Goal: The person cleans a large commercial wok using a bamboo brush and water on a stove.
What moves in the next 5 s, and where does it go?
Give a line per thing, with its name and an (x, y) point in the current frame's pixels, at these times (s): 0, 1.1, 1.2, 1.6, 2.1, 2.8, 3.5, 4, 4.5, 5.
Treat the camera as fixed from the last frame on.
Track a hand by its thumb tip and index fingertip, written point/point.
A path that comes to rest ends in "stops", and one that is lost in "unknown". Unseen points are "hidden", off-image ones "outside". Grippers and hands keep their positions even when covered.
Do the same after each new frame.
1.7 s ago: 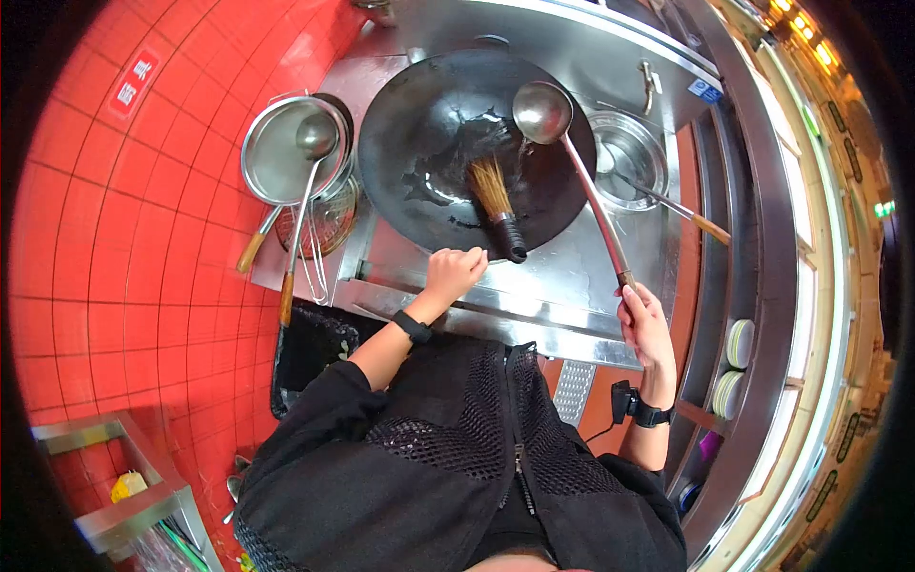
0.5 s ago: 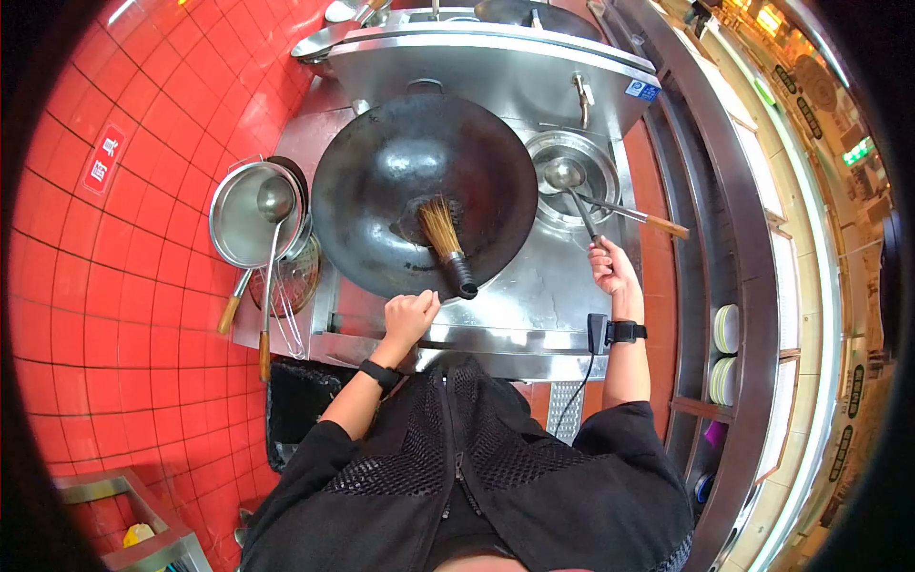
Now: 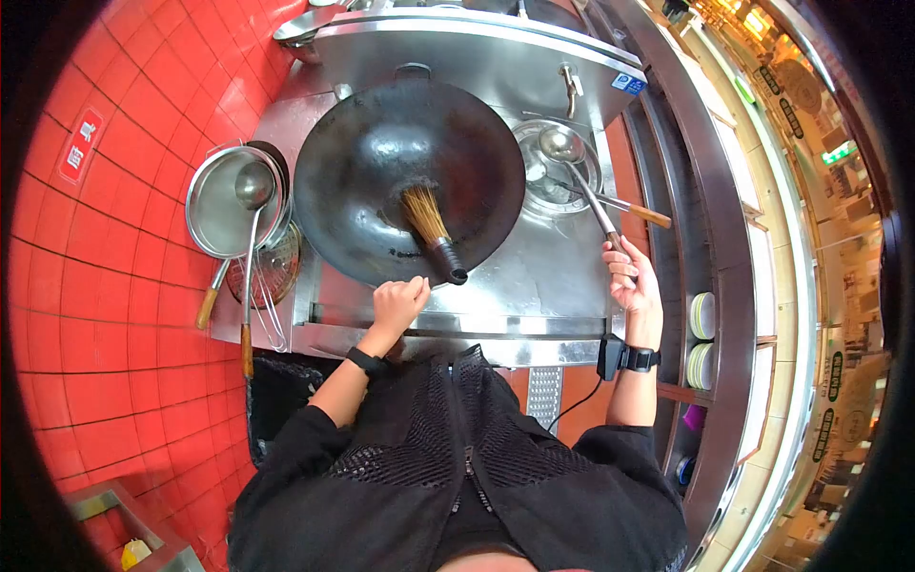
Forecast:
long steel ladle with dark wooden grip: (589, 193) (450, 138) (484, 142) (564, 167) (578, 203) (564, 196) (595, 205) (544, 233) (432, 158) (568, 191)
large wet black wok: (407, 183) (390, 185) (394, 184) (407, 178) (417, 174) (416, 174) (403, 181) (380, 183) (384, 185) (405, 179)
right hand: (626, 238)/(615, 246) (498, 211)/(500, 219) (527, 219)/(530, 226) (613, 259)/(599, 267) (584, 245)/(579, 257) (589, 230)/(583, 239) (628, 255)/(617, 261) (612, 325)/(588, 334) (482, 209)/(479, 222) (613, 285)/(597, 293)

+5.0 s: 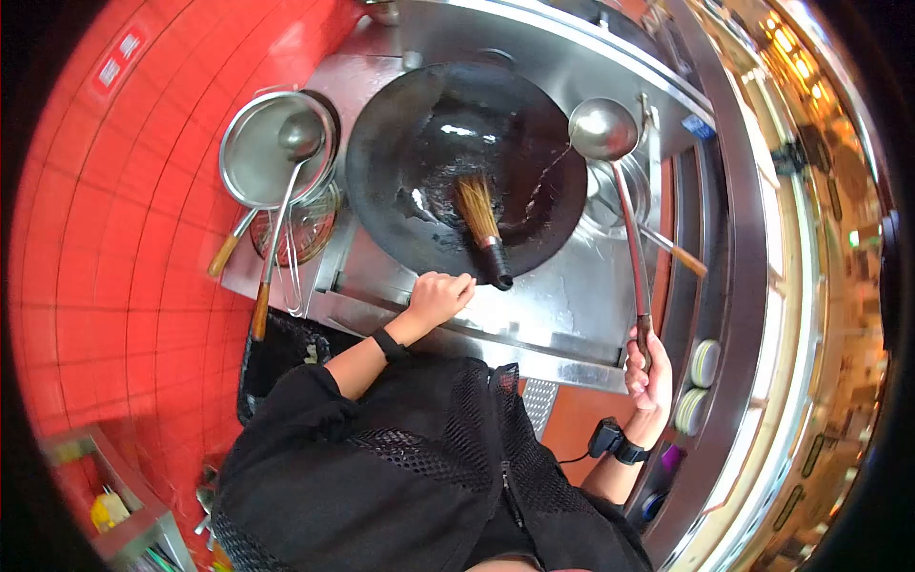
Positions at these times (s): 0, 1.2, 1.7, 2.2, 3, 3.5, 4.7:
long steel ladle with dark wooden grip: (631, 222) (631, 228) (625, 283) (468, 203) (588, 245) (621, 219) (615, 222)
left hand: (469, 279)/(456, 287) (466, 274)/(455, 283) (469, 280)/(458, 286) (464, 286)/(455, 287) (468, 285)/(460, 286) (466, 275)/(453, 280) (457, 452)/(451, 454)
right hand: (654, 323)/(638, 327) (656, 275)/(647, 280) (650, 372)/(631, 373) (507, 274)/(492, 285) (588, 359)/(569, 359) (626, 275)/(632, 277) (656, 360)/(659, 358)

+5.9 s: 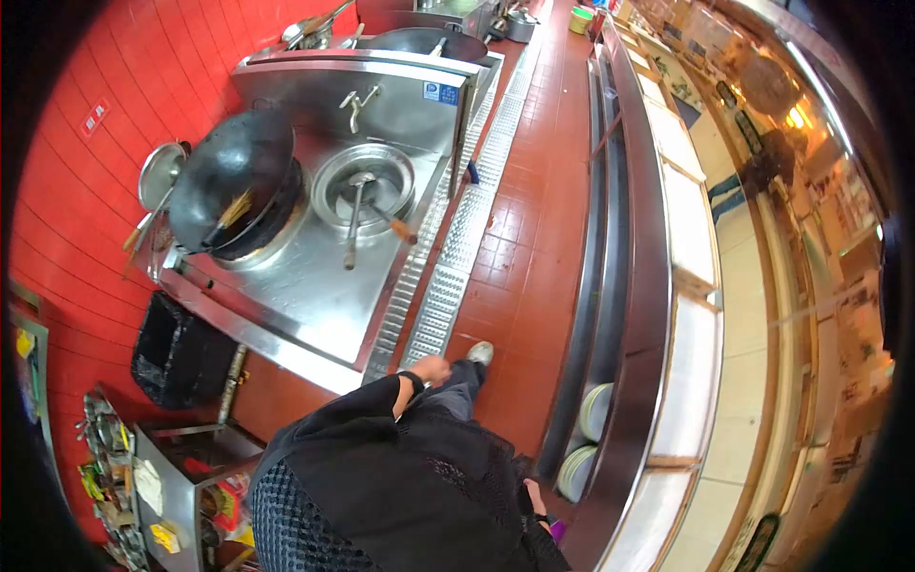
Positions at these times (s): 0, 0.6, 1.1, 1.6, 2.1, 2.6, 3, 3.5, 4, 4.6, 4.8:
left hand: (447, 376)/(440, 377) (509, 259)/(514, 264) (518, 189)/(517, 196) (529, 55)/(528, 56) (487, 18)/(485, 21) (460, 25)/(452, 23) (451, 22)/(445, 21) (445, 24)/(446, 24) (444, 31)/(451, 32) stops
right hand: (515, 479)/(511, 485) (612, 305)/(611, 312) (617, 207)/(618, 212) (619, 155)/(621, 158) (607, 116)/(607, 118) (577, 69)/(578, 69) (508, 28)/(508, 30) (426, 9)/(428, 11) (360, 22)/(358, 25) (318, 45)/(315, 50) (313, 46)/(311, 50)

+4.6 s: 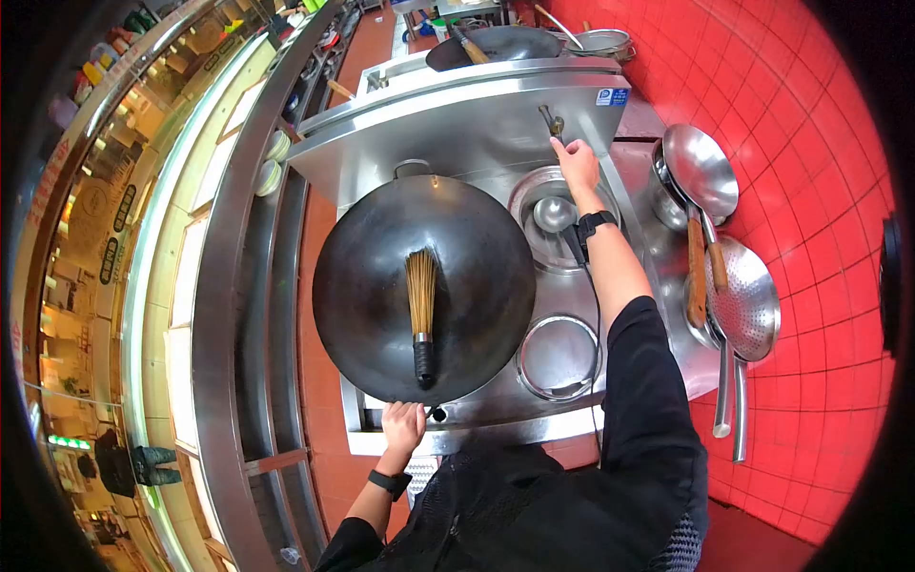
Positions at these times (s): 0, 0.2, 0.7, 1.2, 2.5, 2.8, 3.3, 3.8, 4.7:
long steel ladle with light wooden grip: (576, 246) (576, 246) (576, 246) (576, 246) (582, 283) (578, 292) (569, 297) (577, 331) (552, 373)
right hand: (553, 136)/(568, 151) (557, 131)/(572, 145) (557, 131)/(576, 145) (567, 129)/(590, 144) (607, 316)/(631, 301) (603, 319)/(609, 325) (579, 314)/(585, 324) (599, 338)/(608, 352) (623, 399)/(629, 408)

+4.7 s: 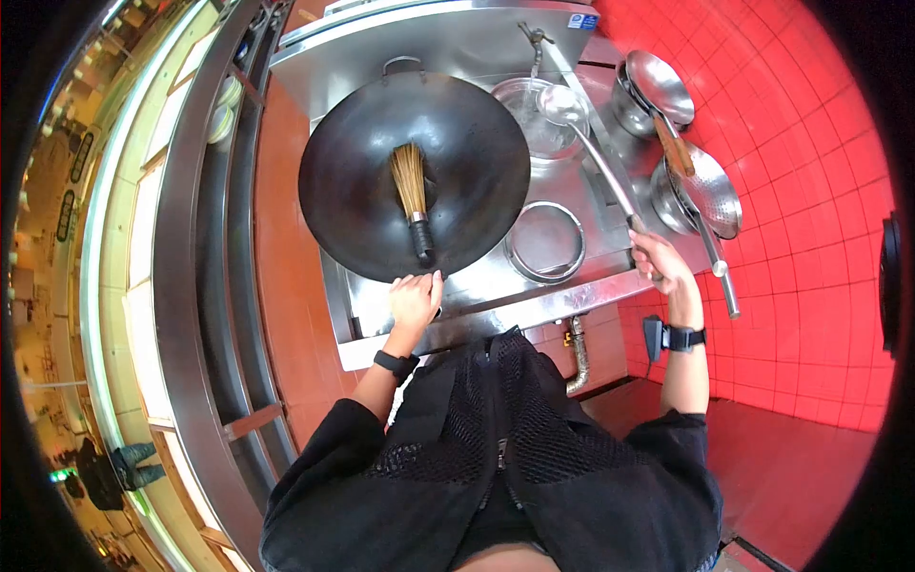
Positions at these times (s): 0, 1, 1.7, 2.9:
long steel ladle with light wooden grip: (600, 163) (489, 161) (583, 150) (571, 144)
right hand: (637, 234)/(642, 245) (561, 252)/(576, 242) (608, 253)/(610, 259) (589, 190)/(595, 199)

